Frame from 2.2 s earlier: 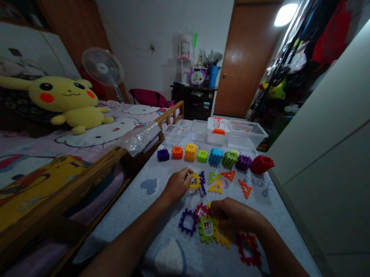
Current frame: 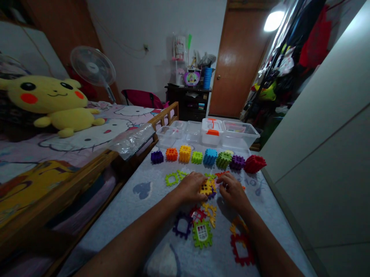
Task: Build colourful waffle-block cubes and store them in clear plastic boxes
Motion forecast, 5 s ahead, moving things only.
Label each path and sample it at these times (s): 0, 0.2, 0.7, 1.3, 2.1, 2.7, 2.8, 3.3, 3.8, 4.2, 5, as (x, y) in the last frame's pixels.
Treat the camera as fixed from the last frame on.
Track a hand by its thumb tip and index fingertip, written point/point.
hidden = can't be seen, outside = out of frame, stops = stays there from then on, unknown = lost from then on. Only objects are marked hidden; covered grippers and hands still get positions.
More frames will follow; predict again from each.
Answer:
yellow square window tile: (204, 188) (206, 187) (208, 186) (183, 146) stops
yellow square window tile: (209, 188) (210, 188) (211, 187) (185, 149) (186, 149) hidden hidden hidden hidden hidden hidden
purple tile with square opening: (183, 225) (183, 225) (183, 225) (183, 225) (183, 225) (183, 225) (184, 223) (185, 196) (188, 190) (187, 194) (196, 193)
purple tile with round opening: (209, 193) (209, 193) (209, 193) (209, 193) (209, 193) (207, 191) (207, 191) (208, 193) (208, 191) (203, 191) (198, 193)
left hand: (207, 198)/(209, 184) (206, 197)/(209, 185) (207, 196)/(211, 185) (182, 151)/(185, 142) (185, 153)/(190, 142) (180, 237)/(189, 205) (180, 240)/(187, 210) (182, 207)/(185, 189) (185, 193)/(191, 190) (176, 205)/(191, 182) (197, 205)/(200, 185)
right hand: (221, 186)/(217, 185) (221, 187)/(216, 186) (221, 187)/(216, 186) (221, 186)/(216, 187) (221, 186)/(217, 187) (213, 199)/(206, 182) (213, 198)/(205, 183) (211, 198)/(208, 186) (211, 198)/(209, 185) (208, 198)/(206, 185) (202, 201)/(199, 186)

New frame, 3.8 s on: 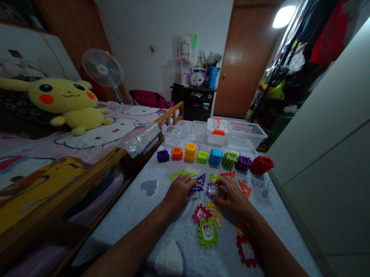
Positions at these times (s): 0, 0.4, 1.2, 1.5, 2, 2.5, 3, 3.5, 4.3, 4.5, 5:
purple tile with square opening: (194, 189) (192, 193) (201, 193) (201, 193) (203, 194) (163, 152) stops
purple tile with round opening: (213, 190) (209, 191) (203, 193) (203, 194) (205, 196) (164, 154) (162, 154) hidden hidden hidden hidden
left hand: (190, 192)/(196, 189) (182, 203)/(197, 181) (202, 204)/(205, 184) (199, 202)/(205, 187) (202, 202)/(206, 188) (166, 159)/(167, 149) (162, 157)/(164, 149) (177, 165)/(181, 159) (197, 186)/(200, 185) (196, 185)/(199, 186) (196, 191)/(193, 189)
right hand: (216, 197)/(214, 185) (213, 198)/(211, 184) (207, 200)/(204, 185) (211, 197)/(208, 184) (217, 189)/(215, 182) (218, 187)/(215, 182) (219, 188)/(216, 182) (220, 187)/(217, 181) (222, 186)/(219, 182) stops

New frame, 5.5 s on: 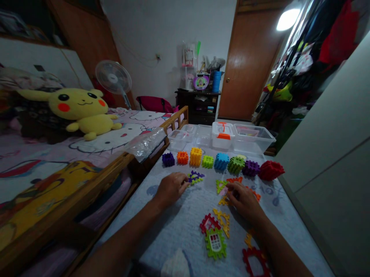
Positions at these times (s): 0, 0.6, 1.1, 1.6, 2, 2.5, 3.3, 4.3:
purple triangle tile: (195, 177) (168, 156) stops
lime green square frame tile: (182, 182) (182, 182) (182, 182) (185, 184) (193, 184) (207, 194) (205, 194) (206, 158)
left hand: (187, 182)/(187, 182) (166, 159)/(165, 161) (179, 171)/(177, 170) (187, 192)/(189, 177) (193, 182)/(196, 182) (200, 183)/(205, 180) (190, 180)/(195, 176) (192, 183)/(194, 173)
right hand: (229, 193)/(225, 190) (229, 193)/(225, 189) (230, 191)/(227, 187) (232, 189)/(228, 185) (234, 189)/(230, 184) (245, 184)/(241, 180) (204, 201)/(206, 191) (208, 162)/(208, 156)

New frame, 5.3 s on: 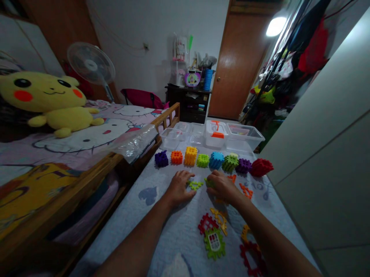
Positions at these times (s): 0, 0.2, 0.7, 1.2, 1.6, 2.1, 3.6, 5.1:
lime green triangle tile: (195, 185) (195, 184) (196, 184) (196, 185) (196, 184) (201, 175) (203, 157) (204, 157)
lime green triangle tile: (208, 182) (210, 183) (204, 181) (198, 184) (198, 183) (201, 174) (205, 156) (205, 156)
orange triangle tile: (247, 192) (247, 192) (247, 192) (247, 192) (247, 192) (247, 192) (247, 192) (241, 187)
left hand: (194, 191)/(196, 177) (194, 191)/(194, 177) (194, 190)/(195, 172) (195, 191)/(197, 180) (194, 191)/(197, 180) (191, 181)/(192, 169) (192, 182)/(195, 175) (193, 185)/(195, 178)
right hand: (211, 186)/(208, 182) (212, 190)/(211, 182) (208, 185)/(206, 180) (204, 188)/(199, 179) (207, 186)/(204, 187) (210, 178)/(208, 180) (207, 162)/(206, 165) (242, 191)/(236, 184)

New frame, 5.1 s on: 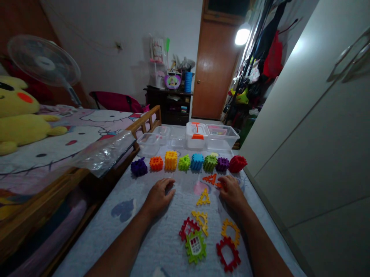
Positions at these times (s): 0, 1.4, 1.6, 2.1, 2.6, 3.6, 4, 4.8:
orange triangle tile: (211, 179) (220, 189) (220, 188) (221, 187) (220, 185) (195, 196) (176, 180) (157, 159)
orange triangle tile: (220, 185) (221, 190) (223, 189) (223, 189) (223, 187) (197, 197) (176, 182) (158, 161)
left hand: (173, 190)/(176, 183) (174, 191)/(176, 184) (173, 191)/(176, 184) (174, 191)/(176, 184) (175, 191)/(178, 184) (191, 199)/(194, 194) (170, 184)/(171, 179) (156, 160)/(153, 161)
right hand: (222, 189)/(217, 182) (224, 184)/(222, 182) (222, 189)/(221, 181) (224, 190)/(221, 183) (222, 189)/(220, 180) (199, 200)/(196, 185) (210, 186)/(209, 177) (212, 187)/(211, 181)

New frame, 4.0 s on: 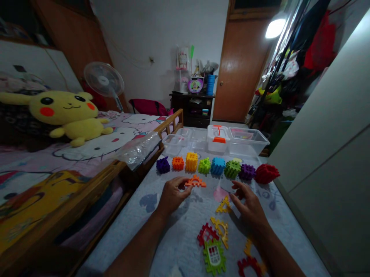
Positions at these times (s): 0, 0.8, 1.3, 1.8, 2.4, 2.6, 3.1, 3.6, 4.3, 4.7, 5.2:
orange triangle tile: (195, 182) (179, 159) stops
orange triangle tile: (196, 184) (179, 161) stops
green tile with white window: (214, 256) (214, 256) (214, 256) (214, 253) (203, 204) (200, 199) (197, 196) (196, 195) (195, 194) (193, 192) (190, 183)
red window tile: (208, 235) (208, 235) (208, 235) (213, 234) (206, 210) (204, 203) (201, 200) (200, 197) (199, 197) (197, 195) (192, 195)
small yellow triangle tile: (224, 206) (224, 206) (224, 206) (224, 205) (233, 197) (232, 194) (233, 197) (233, 197) (232, 197) (231, 198) (220, 225)
yellow arch frame tile: (250, 249) (250, 249) (250, 249) (250, 249) (250, 249) (250, 249) (256, 252) (238, 214) (215, 199) (203, 166) (191, 156)
left hand: (190, 185)/(191, 180) (178, 160)/(175, 161) (181, 161)/(174, 161) (220, 276)/(220, 226) (204, 208)/(210, 192) (205, 203)/(206, 187) (201, 201)/(203, 186) (201, 201)/(201, 187) (197, 201)/(198, 184) (195, 197)/(198, 182) (192, 185)/(195, 179)
right hand: (231, 194)/(231, 184) (234, 195)/(232, 188) (239, 193)/(236, 188) (231, 210)/(223, 198) (234, 194)/(230, 189) (237, 196)/(234, 188) (252, 233)/(248, 226) (240, 209)/(241, 210) (217, 204)/(216, 199) (204, 173)/(203, 162) (190, 160)/(192, 152)

